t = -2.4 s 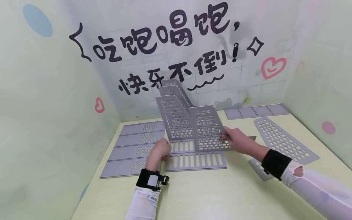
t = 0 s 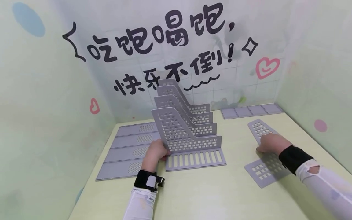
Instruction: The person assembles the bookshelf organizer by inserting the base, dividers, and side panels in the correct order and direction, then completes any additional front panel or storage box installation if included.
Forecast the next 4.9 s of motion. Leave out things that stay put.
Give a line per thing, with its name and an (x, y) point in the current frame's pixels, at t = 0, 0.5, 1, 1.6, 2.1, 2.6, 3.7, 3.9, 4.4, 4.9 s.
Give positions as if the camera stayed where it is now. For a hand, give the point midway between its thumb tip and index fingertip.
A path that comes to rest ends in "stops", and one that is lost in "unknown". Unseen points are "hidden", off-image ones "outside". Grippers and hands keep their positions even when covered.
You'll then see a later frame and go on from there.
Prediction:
gray perforated divider panel: (179, 134) (179, 134) (180, 133) (180, 133) (181, 133) (181, 133) (177, 125) stops
gray perforated side panel: (271, 157) (269, 157) (259, 149) (246, 140) (242, 142) (217, 146) (201, 149) (188, 150) (176, 152) (176, 152)
left hand: (164, 152) (164, 152) (161, 133) (160, 110) (163, 113) (162, 114) (159, 158) (160, 160) (164, 161) (164, 160)

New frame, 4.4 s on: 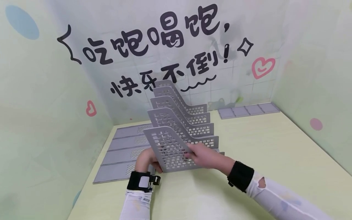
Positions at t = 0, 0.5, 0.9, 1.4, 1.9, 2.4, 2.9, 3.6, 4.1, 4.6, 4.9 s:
gray file organizer base with dividers: (186, 127) (186, 128) (185, 128) (185, 128) (188, 126) (200, 126) (202, 126) (208, 127) stops
gray perforated divider panel: (173, 125) (173, 125) (173, 125) (175, 127) (182, 131) (202, 136) (198, 139) (199, 142) (199, 142) (202, 141) (199, 142)
gray perforated side panel: (174, 153) (174, 153) (175, 153) (175, 153) (185, 155) (207, 158) (207, 160) (214, 156) (215, 156) (217, 155) (214, 156)
large gray back panel: (127, 152) (127, 152) (127, 152) (127, 152) (127, 152) (127, 152) (127, 152) (127, 152) (129, 147) (139, 148) (141, 147)
left hand: (162, 162) (162, 161) (158, 152) (148, 140) (141, 115) (156, 135) (150, 143) (137, 149) (145, 157) (153, 162) (153, 162)
right hand: (178, 153) (179, 153) (203, 134) (210, 143) (222, 129) (229, 117) (226, 113) (222, 105) (222, 108) (224, 109) (221, 108)

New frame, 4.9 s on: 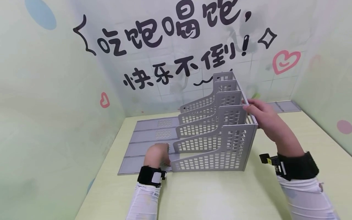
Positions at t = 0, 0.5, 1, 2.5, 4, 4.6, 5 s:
large gray back panel: (153, 142) (153, 142) (145, 138) stops
left hand: (164, 157) (164, 157) (171, 148) (170, 159) (174, 136) (172, 137) (170, 136)

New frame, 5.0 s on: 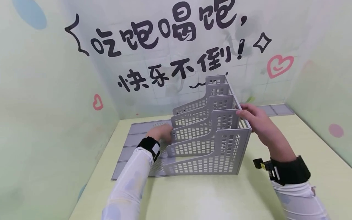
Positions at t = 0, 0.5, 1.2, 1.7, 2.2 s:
left hand: (166, 139) (165, 134) (169, 119) (165, 120) (168, 119)

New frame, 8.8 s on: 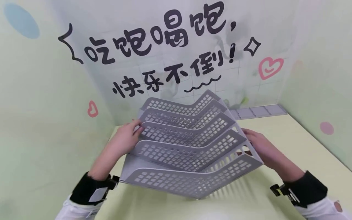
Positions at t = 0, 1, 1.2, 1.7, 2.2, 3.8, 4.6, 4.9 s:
gray file organizer base with dividers: (195, 142) (200, 155) (200, 154) (200, 155) (200, 153) (185, 142) stops
gray perforated divider panel: (195, 158) (193, 158) (194, 158) (195, 158) (193, 157) (177, 145) stops
gray perforated side panel: (197, 183) (198, 192) (200, 191) (199, 191) (198, 193) (176, 173) stops
large gray back panel: (144, 163) (164, 159) (164, 158) (164, 159) (164, 160) (148, 132) (149, 124) (149, 122)
narrow gray front panel: (257, 112) (257, 112) (257, 112) (257, 112) (257, 112) hidden (262, 146) (249, 133)
left hand: (140, 128) (173, 116) (178, 119) (180, 120) (180, 126) (134, 114) (144, 143) (144, 144)
right hand: (232, 132) (232, 144) (226, 143) (218, 152) (236, 126) unknown

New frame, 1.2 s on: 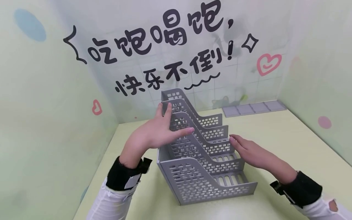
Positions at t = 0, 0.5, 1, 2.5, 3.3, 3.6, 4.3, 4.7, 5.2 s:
gray file organizer base with dividers: (198, 148) (199, 148) (198, 147) (184, 136) stops
gray perforated divider panel: (193, 152) (193, 151) (191, 150) (176, 139) stops
gray perforated side panel: (198, 182) (198, 182) (196, 183) (175, 166) stops
large gray back panel: (164, 152) (164, 153) (164, 153) (148, 127) (149, 119) stops
narrow gray front panel: (254, 108) (254, 108) (254, 108) hidden (259, 140) (245, 127) (224, 131) (222, 132) (221, 132)
left hand: (176, 114) (179, 115) (179, 121) (135, 110) (145, 137) stops
right hand: (224, 138) (217, 146) (235, 122) unknown

